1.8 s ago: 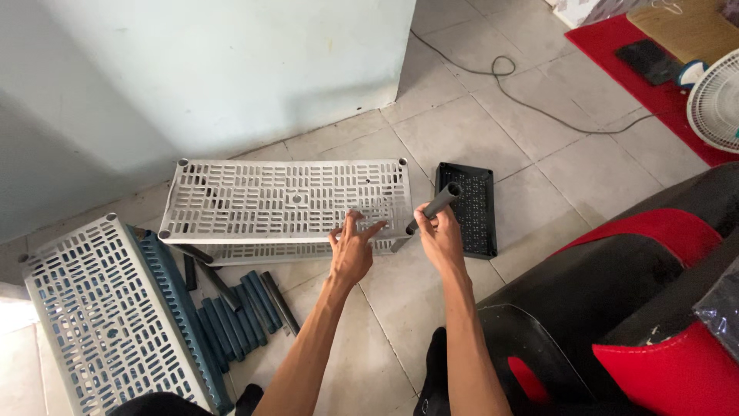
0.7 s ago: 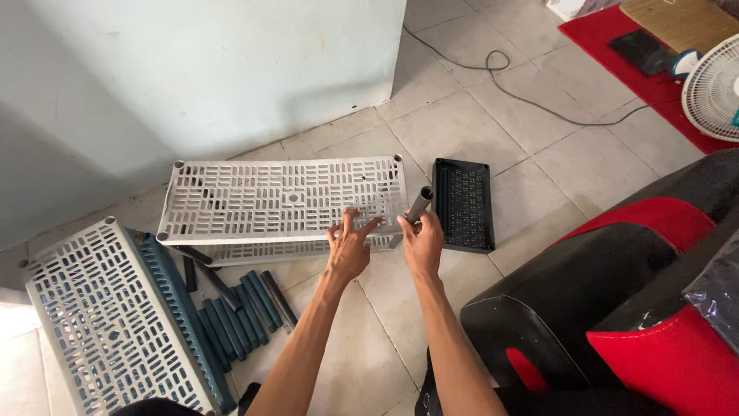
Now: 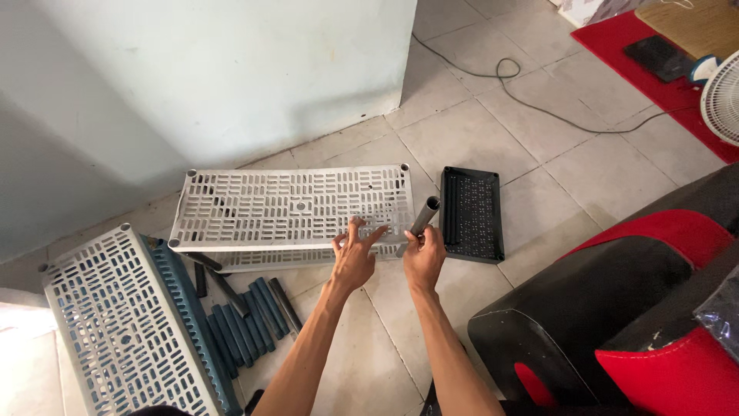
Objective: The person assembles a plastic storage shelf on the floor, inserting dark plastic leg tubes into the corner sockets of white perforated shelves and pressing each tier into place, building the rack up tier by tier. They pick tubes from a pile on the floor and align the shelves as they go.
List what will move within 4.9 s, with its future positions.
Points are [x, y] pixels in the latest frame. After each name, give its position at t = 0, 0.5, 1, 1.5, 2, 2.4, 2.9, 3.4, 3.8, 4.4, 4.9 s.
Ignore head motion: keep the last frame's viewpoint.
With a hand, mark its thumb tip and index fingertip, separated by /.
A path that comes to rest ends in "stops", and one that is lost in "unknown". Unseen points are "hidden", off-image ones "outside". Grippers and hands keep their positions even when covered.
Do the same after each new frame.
white two-tier plastic rack: [299, 213] [299, 213] [299, 213] [299, 213] [299, 213] [299, 213] [304, 211] [313, 199] [340, 197] [362, 190] [364, 194]
dark gray plastic tube: [425, 216] [475, 169] stops
dark gray plastic tube: [285, 305] [285, 305] [285, 305] [285, 305] [284, 306] [289, 306] [347, 253] [369, 234] [352, 242] [379, 227] [314, 221]
left hand: [368, 258]/[384, 227] [348, 251]/[362, 232] [255, 274]/[259, 261] [211, 309]/[214, 294] [214, 304]/[216, 292] [239, 286]/[243, 270] [264, 253]/[239, 233] [271, 251]/[256, 231] [298, 249]/[282, 225] [274, 269]/[258, 238] [249, 280]/[243, 254]
right hand: [407, 232]/[416, 230] [404, 242]/[423, 238] [310, 284]/[311, 274] [288, 319]/[292, 299] [300, 327]/[306, 306] [306, 316]/[314, 318] [339, 261]/[341, 236] [358, 233]/[362, 214] [340, 237]/[339, 222] [368, 222]/[368, 211] [294, 225]/[300, 231]

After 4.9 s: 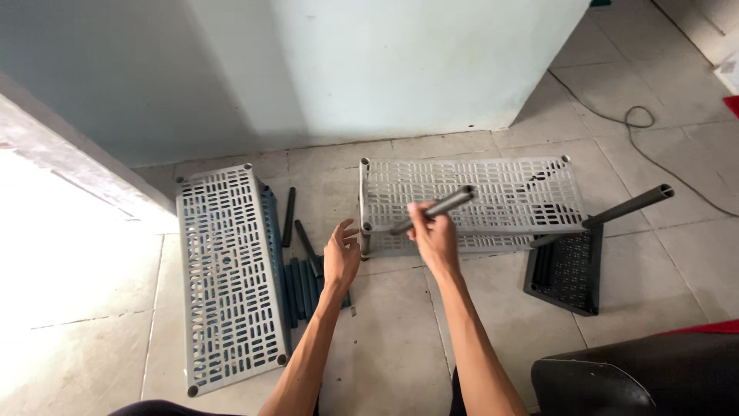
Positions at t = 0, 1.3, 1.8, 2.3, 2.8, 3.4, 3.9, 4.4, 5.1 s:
dark gray plastic tube: [434, 210] [368, 209] [364, 207] [369, 205] [377, 209] stops
dark gray plastic tube: [307, 247] [307, 247] [307, 247] [307, 247] [307, 247] [302, 248] [305, 240] [346, 257] [452, 257]
left hand: [351, 245]/[350, 221] [334, 243]/[337, 226] [333, 239]/[335, 220] [327, 240]/[329, 224] [295, 245]/[296, 230] [258, 256]/[259, 241] [271, 256]/[271, 239] [324, 271]/[326, 260] [370, 247]/[348, 213]
right hand: [412, 208]/[412, 216] [353, 221]/[359, 218] [350, 220]/[362, 214] [351, 219]/[359, 220] [337, 265]/[339, 253] [309, 278]/[321, 260] [327, 250]/[328, 251] [376, 236]/[373, 249] [450, 245]/[453, 234]

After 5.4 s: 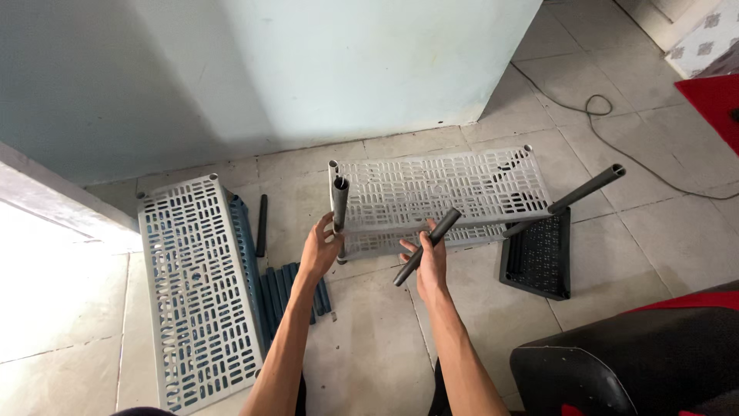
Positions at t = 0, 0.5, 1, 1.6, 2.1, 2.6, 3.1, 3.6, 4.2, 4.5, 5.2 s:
white two-tier plastic rack: [439, 194] [433, 188] [440, 190] [443, 187] [447, 182] [431, 177] stops
dark gray plastic tube: [427, 246] [438, 236] [434, 250] [408, 258] [432, 255] [452, 255] [488, 236] [506, 244] [461, 184] [390, 217] [369, 224]
left hand: [344, 233]/[333, 208] [361, 245]/[353, 232] [381, 262]/[375, 246] [359, 222]/[338, 202] [373, 236]/[336, 208] [387, 243]/[357, 229] [368, 239]/[350, 232] [370, 238]/[364, 230] [354, 226]/[352, 221] [339, 229]/[340, 224] [338, 235]/[342, 231]
right hand: [423, 234]/[430, 220] [432, 226]/[435, 213] [427, 234]/[429, 229] [394, 246]/[404, 233] [419, 241]/[430, 225] [437, 240]/[440, 230] [476, 225]/[471, 222] [490, 231]/[492, 240] [432, 179]/[433, 180] [372, 211]/[383, 210] [358, 230]/[368, 227]

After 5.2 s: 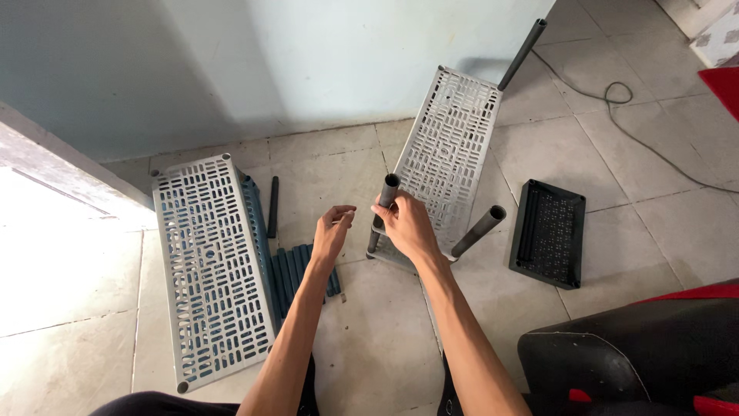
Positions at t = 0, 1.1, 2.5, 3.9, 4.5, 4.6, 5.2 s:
white two-tier plastic rack: [443, 159] [443, 159] [443, 159] [434, 161] [389, 155] [386, 155] [393, 152]
dark gray plastic tube: [386, 200] [379, 196] [377, 195] [376, 224] stops
left hand: [350, 212]/[354, 209] [373, 215]/[379, 200] [377, 214]/[377, 203] [377, 226]/[380, 222] [364, 229]/[359, 217] [362, 221]/[357, 208] [382, 208]/[382, 208]
right hand: [373, 206]/[382, 205] [397, 253]/[399, 221] [402, 245]/[399, 217] [407, 245]/[418, 226] [397, 245]/[414, 226] [398, 248]/[417, 233] [414, 247]/[436, 224]

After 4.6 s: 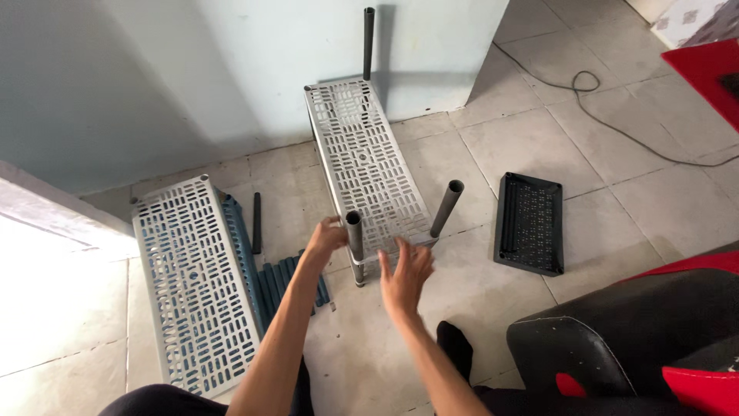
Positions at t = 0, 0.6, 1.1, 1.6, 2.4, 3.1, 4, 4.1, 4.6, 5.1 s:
white two-tier plastic rack: [363, 163] [370, 160] [362, 170] [353, 170] [371, 173] [372, 180] [405, 176] [408, 175] [423, 175] [424, 171]
left hand: [347, 231]/[342, 218] [365, 216]/[366, 216] [393, 226]/[396, 231] [346, 202]/[349, 200] [354, 202]/[370, 203] [322, 201]/[319, 201] [337, 210]/[338, 207] [341, 210]/[343, 208] [356, 210]/[364, 209] [329, 222]/[332, 229]
right hand: [380, 254]/[398, 238] [399, 252]/[418, 226] [442, 234]/[457, 206] [387, 266]/[396, 245] [424, 226]/[449, 202] [385, 217]/[397, 201] [426, 207]/[442, 186] [427, 206]/[445, 184] [401, 217]/[419, 191] [366, 233]/[368, 221]

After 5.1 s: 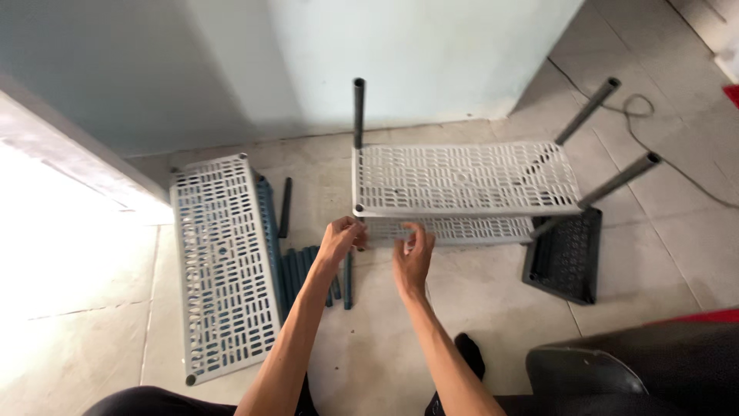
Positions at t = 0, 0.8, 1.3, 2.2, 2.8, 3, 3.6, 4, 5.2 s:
dark gray plastic tube: [285, 207] [285, 207] [286, 211] [293, 215] [341, 208] [368, 201] [418, 201] [381, 188] [366, 188]
left hand: [363, 223]/[364, 229] [243, 227]/[241, 220] [242, 230]/[232, 211] [259, 223]/[251, 202] [309, 227]/[309, 213] [345, 228]/[344, 215] [353, 232]/[355, 207] [336, 230]/[334, 208] [338, 229]/[337, 208]
right hand: [399, 239]/[403, 227] [285, 239]/[280, 222] [292, 243]/[284, 223] [297, 217]/[296, 214] [349, 186]/[344, 194] [357, 197]/[355, 194] [395, 204]/[394, 201] [360, 196]/[365, 192] [349, 201]/[355, 197]

